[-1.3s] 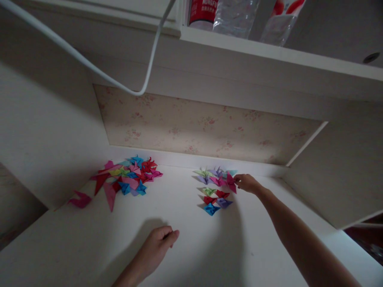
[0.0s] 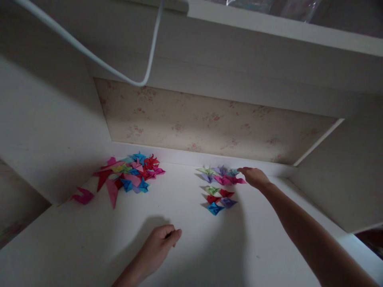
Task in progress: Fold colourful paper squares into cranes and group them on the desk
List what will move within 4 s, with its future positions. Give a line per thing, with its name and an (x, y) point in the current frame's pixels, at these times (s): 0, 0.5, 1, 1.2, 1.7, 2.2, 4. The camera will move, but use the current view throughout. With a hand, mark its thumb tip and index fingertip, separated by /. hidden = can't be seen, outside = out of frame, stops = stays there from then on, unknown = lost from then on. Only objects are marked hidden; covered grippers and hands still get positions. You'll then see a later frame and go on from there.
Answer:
left hand: (182, 229)/(173, 245) (182, 229)/(173, 245) (181, 230)/(173, 245) (181, 229)/(173, 245) (182, 233)/(173, 247) (181, 234)/(174, 248) (141, 166)/(139, 168)
right hand: (246, 174)/(237, 171) (235, 179)/(237, 182) (239, 182)/(237, 185) (238, 182)/(237, 186) (242, 221)/(234, 222) (201, 252)/(198, 262) (200, 253)/(198, 269)

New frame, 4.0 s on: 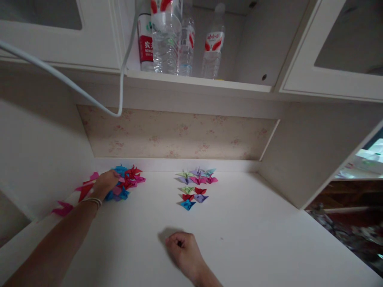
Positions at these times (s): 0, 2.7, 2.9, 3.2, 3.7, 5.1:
red paper crane: (133, 171) (133, 171) (133, 171) (133, 171) (133, 171) (149, 197)
left hand: (121, 175)/(120, 178) (209, 185)/(208, 192) (168, 214)/(160, 224) (147, 236)/(136, 248) (145, 230)/(134, 248) (137, 222)/(137, 237)

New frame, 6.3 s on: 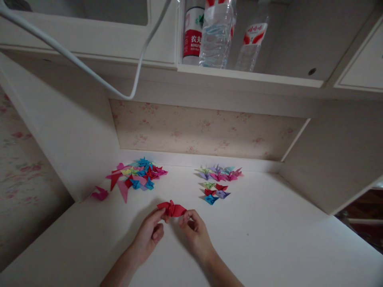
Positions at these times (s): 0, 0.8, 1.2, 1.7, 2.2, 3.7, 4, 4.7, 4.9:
red paper crane: (172, 210) (177, 210) (177, 210) (178, 211) (182, 208) (240, 176) stops
left hand: (166, 208)/(168, 211) (168, 209)/(169, 215) (170, 210)/(169, 216) (170, 210)/(172, 215) (170, 211)/(173, 216) (177, 214)/(175, 221) (176, 216)/(175, 220) (191, 222)/(192, 226) (191, 222)/(192, 227)
right hand: (181, 219)/(185, 223) (187, 212)/(185, 210) (189, 211)/(185, 209) (185, 213)/(182, 210) (189, 210)/(185, 209) (245, 177)/(245, 175) (240, 195)/(239, 194) (190, 228)/(190, 232) (190, 230)/(189, 234)

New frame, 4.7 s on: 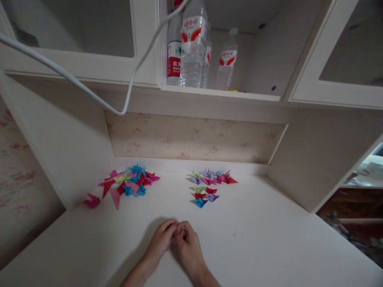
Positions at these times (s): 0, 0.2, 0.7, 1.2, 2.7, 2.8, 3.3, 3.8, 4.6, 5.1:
blue paper crane: (141, 191) (141, 191) (141, 191) (141, 191) (141, 191) (141, 191) (143, 190) (205, 206) (216, 203) (215, 204)
left hand: (179, 225)/(180, 229) (179, 225)/(180, 230) (180, 226)/(180, 232) (179, 226)/(179, 232) (154, 201)/(155, 197) (150, 198)/(150, 192) (142, 196)/(143, 193) (196, 206)/(201, 204) (210, 201)/(211, 205) (210, 203)/(210, 205)
right hand: (178, 231)/(177, 235) (177, 232)/(176, 236) (179, 233)/(179, 235) (177, 231)/(178, 235) (176, 227)/(178, 233) (174, 228)/(175, 233) (171, 231)/(171, 230) (165, 253)/(162, 251) (168, 258)/(163, 256) (166, 256)/(164, 255)

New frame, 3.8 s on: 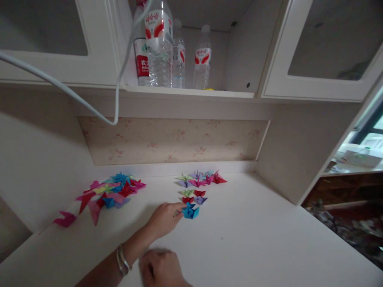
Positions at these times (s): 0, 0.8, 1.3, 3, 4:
blue paper crane: (189, 210) (203, 205) (202, 207) stops
magenta paper crane: (140, 185) (140, 185) (140, 185) (139, 187) (158, 233)
left hand: (180, 212)/(186, 209) (197, 204)/(198, 208) (196, 206)/(197, 208) (151, 227)/(149, 241) (148, 225)/(151, 236)
right hand: (146, 269)/(143, 267) (149, 273)/(145, 272) (148, 271)/(146, 271) (141, 189)/(144, 182) (167, 231)/(165, 234)

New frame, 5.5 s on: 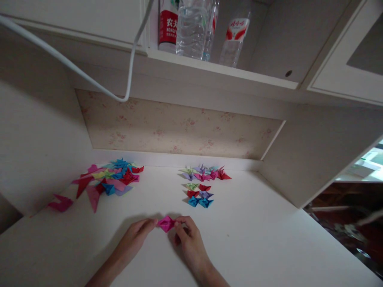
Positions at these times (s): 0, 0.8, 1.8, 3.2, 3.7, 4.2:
magenta paper crane: (166, 224) (167, 225) (166, 226) (221, 191) stops
right hand: (176, 222)/(175, 224) (175, 223)/(173, 228) (176, 222)/(173, 225) (227, 189)/(224, 190) (224, 186)/(221, 187) (233, 196)/(231, 195)

